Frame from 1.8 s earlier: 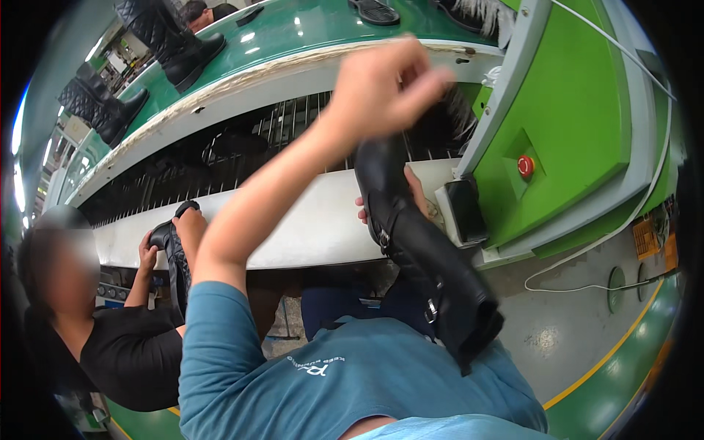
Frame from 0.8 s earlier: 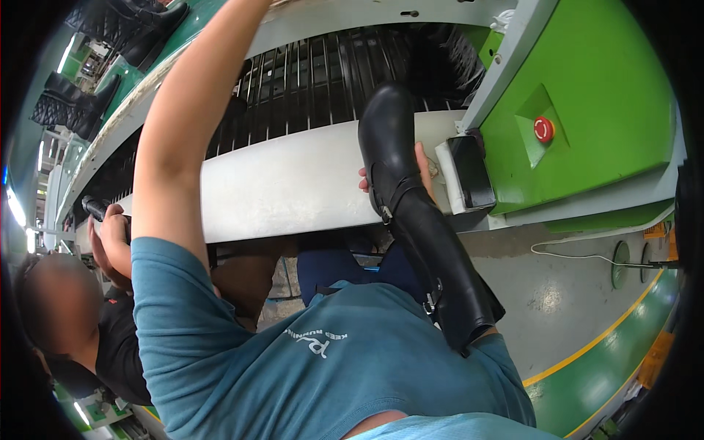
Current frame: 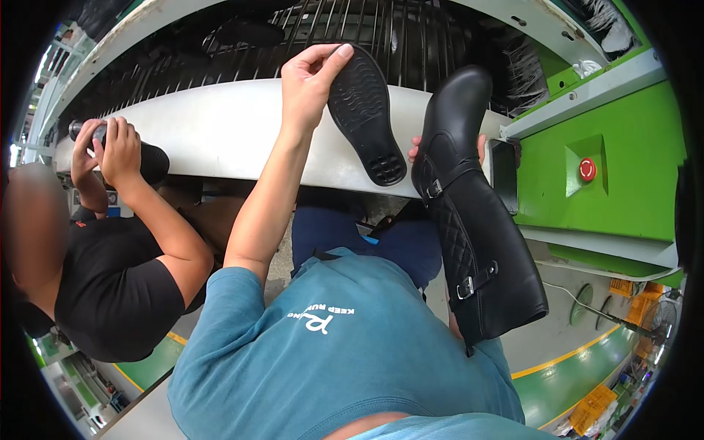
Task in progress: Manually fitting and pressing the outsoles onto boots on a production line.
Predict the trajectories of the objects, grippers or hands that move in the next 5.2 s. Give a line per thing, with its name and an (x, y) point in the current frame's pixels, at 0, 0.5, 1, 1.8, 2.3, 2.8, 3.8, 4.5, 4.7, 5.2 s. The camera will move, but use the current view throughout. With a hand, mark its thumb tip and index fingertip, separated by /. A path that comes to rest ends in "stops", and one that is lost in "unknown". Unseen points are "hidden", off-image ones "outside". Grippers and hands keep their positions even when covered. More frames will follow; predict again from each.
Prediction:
tall black buckled boot: (466, 209) (450, 231) (434, 244) (430, 250) (416, 252) stops
black rubber outsole: (364, 115) (381, 121) (369, 123) (369, 126) (386, 89) stops
left hand: (348, 51)/(350, 46) (384, 71)/(392, 56) (358, 66)/(363, 57) (360, 68)/(369, 61) (400, 112)/(399, 84) (406, 124)/(395, 87) (407, 127)/(398, 81) (404, 126)/(394, 81) (406, 127)/(395, 81) (407, 128)/(394, 89)
right hand: (484, 134)/(424, 124) (485, 151)/(412, 143) (472, 167)/(402, 154) (468, 171)/(400, 159) (446, 176)/(382, 168) stops

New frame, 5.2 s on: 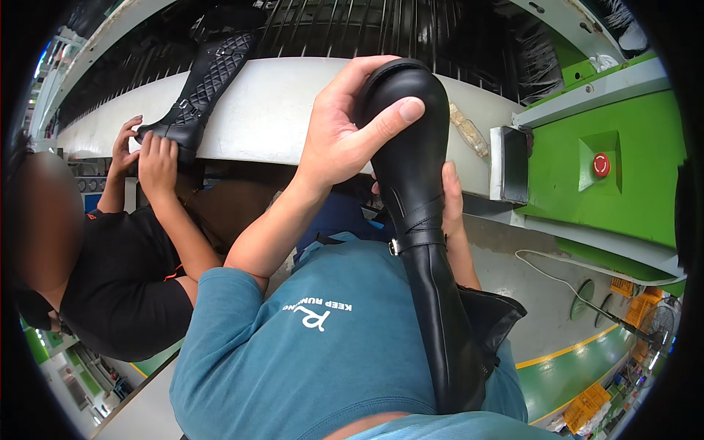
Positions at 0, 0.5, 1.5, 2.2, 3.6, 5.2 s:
tall black buckled boot: (424, 242) (421, 241) (420, 246) (420, 248) (432, 260) (445, 241)
black rubber outsole: (396, 65) (394, 55) (393, 70) (392, 75) (434, 90) (409, 145)
left hand: (420, 108)/(405, 66) (369, 51)/(401, 59) (418, 116)/(413, 57) (418, 122)/(416, 67) (447, 148)/(446, 74) (366, 205)/(368, 138)
right hand: (455, 161)/(388, 155) (442, 163)/(384, 158) (451, 166)/(387, 157) (450, 168)/(381, 163) (462, 192)/(409, 154) (480, 189)/(483, 180)

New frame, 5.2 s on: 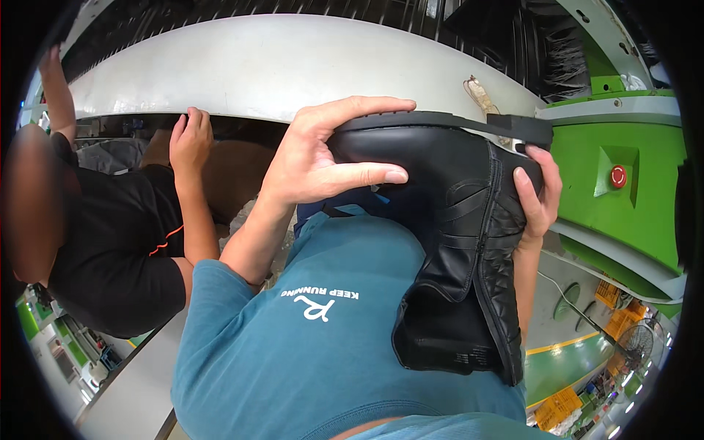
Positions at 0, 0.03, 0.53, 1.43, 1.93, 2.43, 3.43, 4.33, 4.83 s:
tall black buckled boot: (471, 225) (471, 226) (462, 214) (470, 207) (473, 220) (472, 220) (431, 75) (420, 84) (414, 77)
black rubber outsole: (449, 120) (449, 121) (448, 108) (445, 101) (440, 121) (438, 125) (412, 154) (392, 171) (390, 154)
left hand: (395, 178)/(404, 106) (394, 176)/(403, 107) (393, 105)/(405, 103) (415, 143)/(421, 92) (402, 161)/(402, 108) (403, 163)/(408, 118) (356, 167)/(359, 129) (375, 175)/(366, 127) (379, 167)/(372, 126)
right hand: (504, 177)/(513, 169) (503, 177)/(511, 168) (490, 163)/(476, 135) (494, 152)/(480, 121) (494, 169)/(485, 144) (493, 168)/(486, 145) (472, 95)/(476, 119) (393, 174)/(393, 160) (397, 161)/(401, 135)

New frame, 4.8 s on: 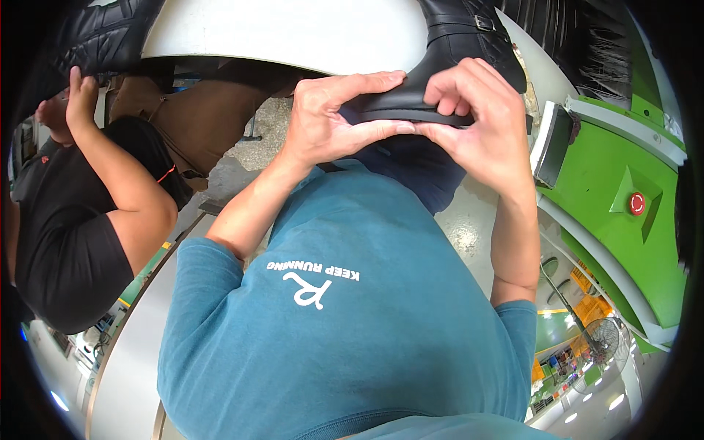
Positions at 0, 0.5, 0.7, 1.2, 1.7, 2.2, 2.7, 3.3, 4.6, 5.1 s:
tall black buckled boot: (462, 33) (457, 36) (457, 41) (459, 40) (460, 37) (459, 39) (458, 30) (539, 29) outside outside
black rubber outsole: (416, 115) (420, 114) (413, 115) (423, 112) (423, 109) (433, 111) (432, 107) (491, 128) (561, 81) (571, 89)
left hand: (398, 127)/(396, 78) (373, 122)/(373, 79) (384, 125)/(391, 78) (408, 121)/(407, 88) (412, 117)/(406, 83) (431, 119)/(426, 84) (430, 116)/(428, 65) (463, 119)/(479, 73) (502, 69)/outside (507, 71)/outside
right hand: (423, 126)/(438, 99) (436, 130)/(463, 99) (425, 130)/(451, 111) (432, 124)/(459, 106) (441, 119)/(466, 100) (448, 121)/(469, 106) (475, 90)/(500, 59) (536, 108)/(602, 68) (593, 73)/(552, 13) (614, 75)/(575, 18)

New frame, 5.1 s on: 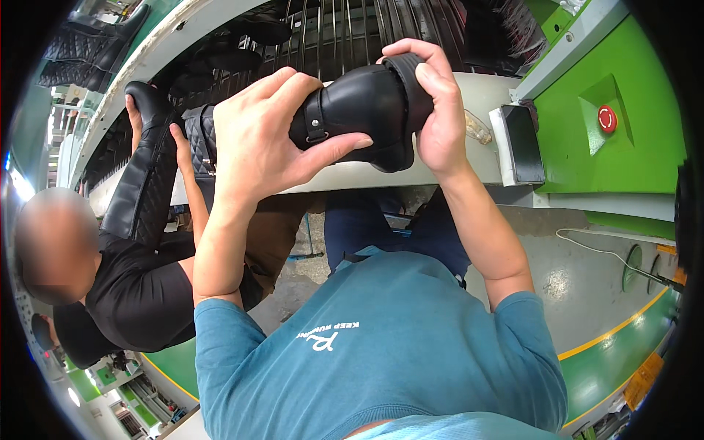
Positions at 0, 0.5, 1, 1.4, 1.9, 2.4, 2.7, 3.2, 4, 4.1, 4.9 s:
tall black buckled boot: (308, 121) (309, 122) (307, 119) (313, 122) (338, 155) (367, 168) (355, 174) (353, 171) (331, 165) (321, 159) (334, 118)
black rubber outsole: (415, 108) (405, 98) (403, 92) (406, 93) (432, 120) (447, 146) (451, 167) (448, 165) (407, 141) (388, 140) (371, 172)
left hand: (362, 141)/(317, 93) (362, 143)/(318, 94) (357, 137)/(314, 87) (361, 142)/(317, 92) (376, 178)/(331, 128) (387, 201)/(354, 148) (387, 219)/(358, 174) (389, 218)/(361, 169) (342, 165)/(320, 125) (316, 142)/(305, 118) (357, 196)/(340, 147)
right hand: (431, 59)/(389, 53) (411, 58)/(384, 57) (411, 53)/(382, 53) (413, 57)/(386, 53) (444, 108)/(412, 88) (468, 153)/(425, 116) (491, 190)/(438, 137) (463, 174)/(435, 138) (390, 135)/(390, 115) (377, 149)/(380, 119) (407, 170)/(392, 149)

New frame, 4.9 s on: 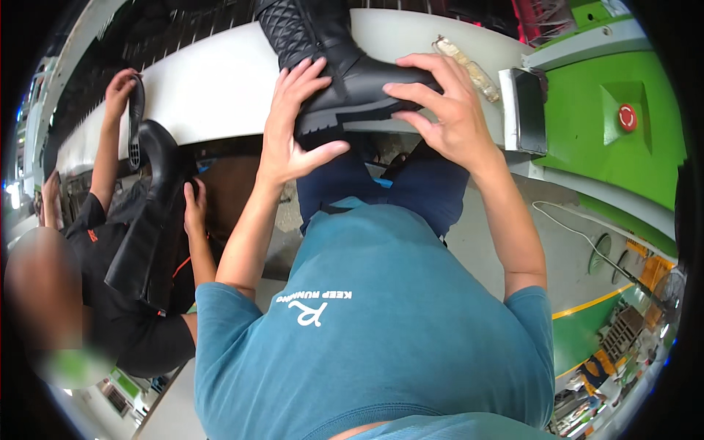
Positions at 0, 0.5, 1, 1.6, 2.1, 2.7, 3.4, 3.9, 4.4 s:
tall black buckled boot: (324, 46) (326, 51) (326, 55) (350, 55) (378, 57) (403, 76) (401, 65) (479, 22) hidden
black rubber outsole: (363, 112) (350, 113) (353, 111) (343, 73) (390, 121) (410, 145) (394, 166) (352, 146) hidden
left hand: (344, 139)/(328, 80) (348, 119)/(327, 81) (346, 112)/(326, 93) (370, 140)/(297, 72) (352, 143)/(353, 90) (391, 149)/(388, 113) (388, 166)/(384, 146) (322, 139)/(243, 98) (316, 82)/(303, 73)
right hand: (403, 115)/(392, 88) (379, 109)/(383, 109) (369, 111)/(362, 43) (368, 70)/(364, 72) (415, 138)/(425, 57) (418, 161)/(425, 104) (433, 82)/(446, 48) (492, 47)/(478, 15) unknown

